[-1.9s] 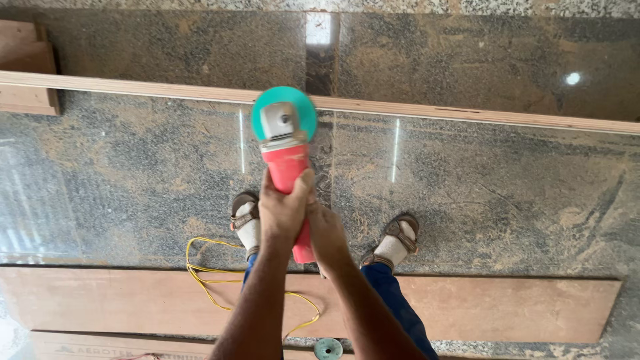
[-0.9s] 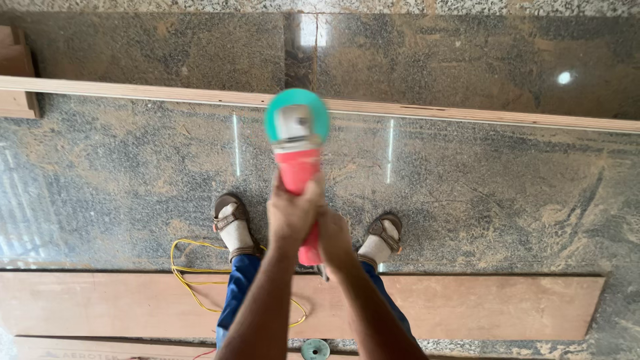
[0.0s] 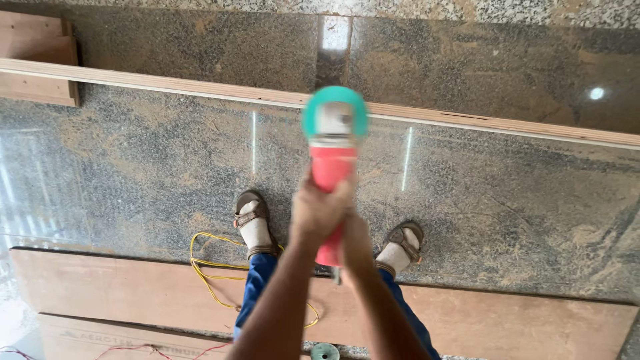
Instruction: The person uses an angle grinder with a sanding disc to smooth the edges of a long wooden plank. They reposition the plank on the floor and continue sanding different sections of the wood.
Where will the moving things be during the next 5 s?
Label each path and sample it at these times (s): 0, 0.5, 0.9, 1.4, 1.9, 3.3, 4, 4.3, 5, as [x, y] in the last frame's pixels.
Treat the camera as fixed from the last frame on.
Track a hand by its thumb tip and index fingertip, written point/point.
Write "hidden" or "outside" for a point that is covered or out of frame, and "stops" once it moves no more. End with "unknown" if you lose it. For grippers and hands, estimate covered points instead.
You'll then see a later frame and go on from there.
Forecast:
red angle grinder with teal sanding disc: [333, 165] [349, 170] [362, 169] [342, 164] [464, 180] [374, 172] [453, 182] [426, 179] [407, 177]
left hand: [346, 179]/[324, 165] [374, 181]/[355, 171] [379, 186]/[357, 172] [372, 180]/[346, 164] [489, 199]/[453, 182] [411, 183]/[385, 174] [491, 200]/[452, 186] [464, 193]/[433, 179] [441, 190]/[413, 180]
right hand: [346, 205]/[327, 210] [372, 211]/[353, 219] [382, 210]/[362, 216] [372, 204]/[350, 209] [472, 221]/[440, 213] [400, 209]/[380, 226] [467, 223]/[438, 220] [445, 218]/[418, 227] [433, 216]/[409, 223]

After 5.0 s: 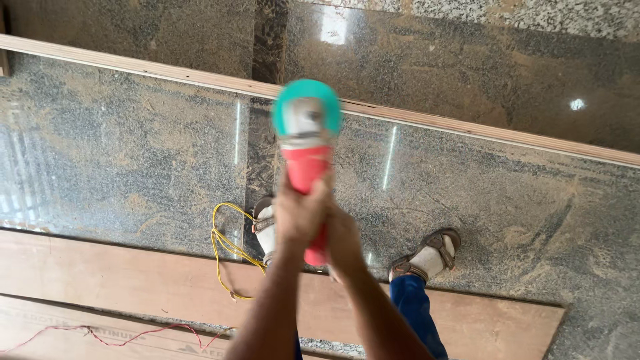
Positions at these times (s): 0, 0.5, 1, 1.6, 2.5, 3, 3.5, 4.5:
red angle grinder with teal sanding disc: [307, 163] [405, 181] [251, 145] [423, 192] [442, 197] [346, 165] [448, 202] [406, 170]
left hand: [328, 176]/[311, 166] [410, 200]/[379, 180] [272, 158]/[259, 150] [430, 213]/[397, 188] [453, 220]/[408, 189] [376, 179]/[353, 169] [469, 222]/[438, 202] [432, 188]/[400, 176]
right hand: [335, 204]/[315, 210] [403, 222]/[375, 210] [280, 185]/[262, 195] [415, 233]/[386, 225] [434, 234]/[400, 226] [370, 202]/[347, 215] [452, 236]/[420, 228] [421, 212]/[388, 213]

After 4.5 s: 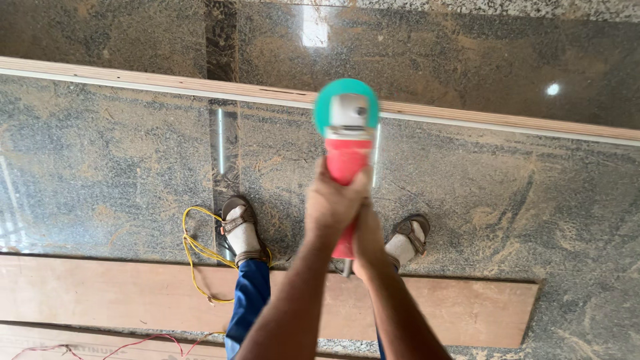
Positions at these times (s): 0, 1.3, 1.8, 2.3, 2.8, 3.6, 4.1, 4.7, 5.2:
red angle grinder with teal sanding disc: [347, 157] [380, 175] [468, 183] [408, 180] [360, 169] [342, 165] [451, 188] [467, 189] [415, 180]
left hand: [366, 171]/[341, 164] [413, 183]/[387, 178] [491, 198]/[450, 183] [435, 192]/[404, 180] [391, 176]/[365, 168] [377, 175]/[354, 170] [475, 206]/[434, 189] [505, 202]/[466, 192] [458, 187]/[425, 178]
right hand: [368, 197]/[339, 202] [407, 206]/[381, 222] [467, 220]/[435, 215] [422, 216]/[400, 219] [388, 200]/[364, 211] [369, 203]/[352, 217] [454, 221]/[424, 211] [476, 225]/[443, 226] [437, 212]/[415, 230]

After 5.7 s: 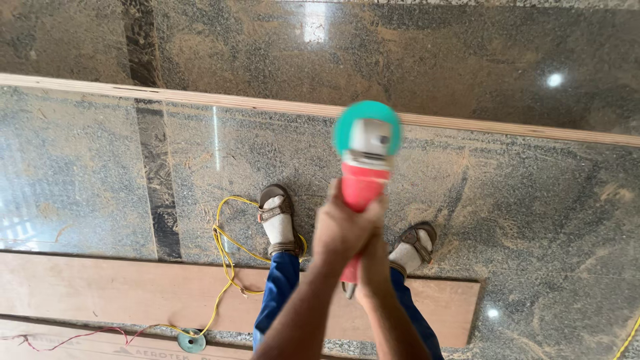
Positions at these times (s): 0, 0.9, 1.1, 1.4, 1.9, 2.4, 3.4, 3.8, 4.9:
red angle grinder with teal sanding disc: [363, 182] [308, 169] [274, 175] [381, 187] [362, 175] [411, 185] [362, 178] [441, 199] [325, 174]
left hand: [377, 199]/[354, 185] [330, 180]/[311, 171] [302, 179]/[286, 172] [401, 204]/[374, 189] [399, 187]/[372, 178] [444, 199]/[417, 189] [396, 187]/[370, 177] [463, 215]/[426, 199] [353, 185]/[332, 175]
right hand: [374, 219]/[347, 216] [330, 211]/[313, 216] [309, 204]/[299, 216] [391, 225]/[367, 228] [388, 213]/[366, 230] [430, 222]/[403, 231] [386, 210]/[362, 226] [444, 239]/[413, 230] [356, 210]/[332, 219]

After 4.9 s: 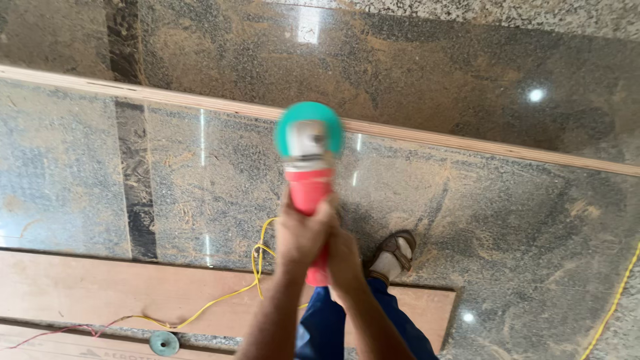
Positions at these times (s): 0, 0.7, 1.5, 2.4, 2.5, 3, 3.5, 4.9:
red angle grinder with teal sanding disc: [309, 185] [383, 199] [409, 205] [447, 208] [481, 215] [453, 210] [437, 207] [602, 226]
left hand: [336, 199]/[315, 187] [408, 214]/[375, 200] [454, 220]/[421, 206] [484, 228]/[450, 212] [509, 236]/[474, 217] [490, 230]/[456, 213] [480, 223]/[448, 211] outside/[586, 233]
right hand: [338, 221]/[315, 230] [403, 234]/[376, 228] [431, 238]/[402, 246] [462, 244]/[431, 247] [487, 252]/[455, 245] [463, 247]/[433, 245] [465, 240]/[434, 248] [599, 258]/[559, 252]

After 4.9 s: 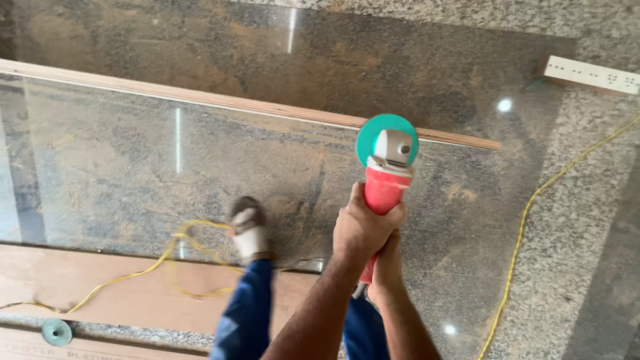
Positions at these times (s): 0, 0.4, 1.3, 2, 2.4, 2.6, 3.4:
red angle grinder with teal sanding disc: [385, 187] [291, 169] [246, 176] [236, 166] [334, 182] [295, 180] [298, 183]
left hand: [397, 207]/[369, 194] [309, 181]/[286, 172] [261, 186]/[244, 175] [260, 174]/[245, 169] [342, 201]/[316, 185] [315, 191]/[294, 182] [327, 192]/[306, 184]
right hand: [394, 222]/[360, 217] [313, 203]/[288, 212] [279, 208]/[255, 215] [270, 199]/[257, 207] [343, 219]/[322, 210] [321, 211]/[299, 210] [326, 219]/[306, 227]

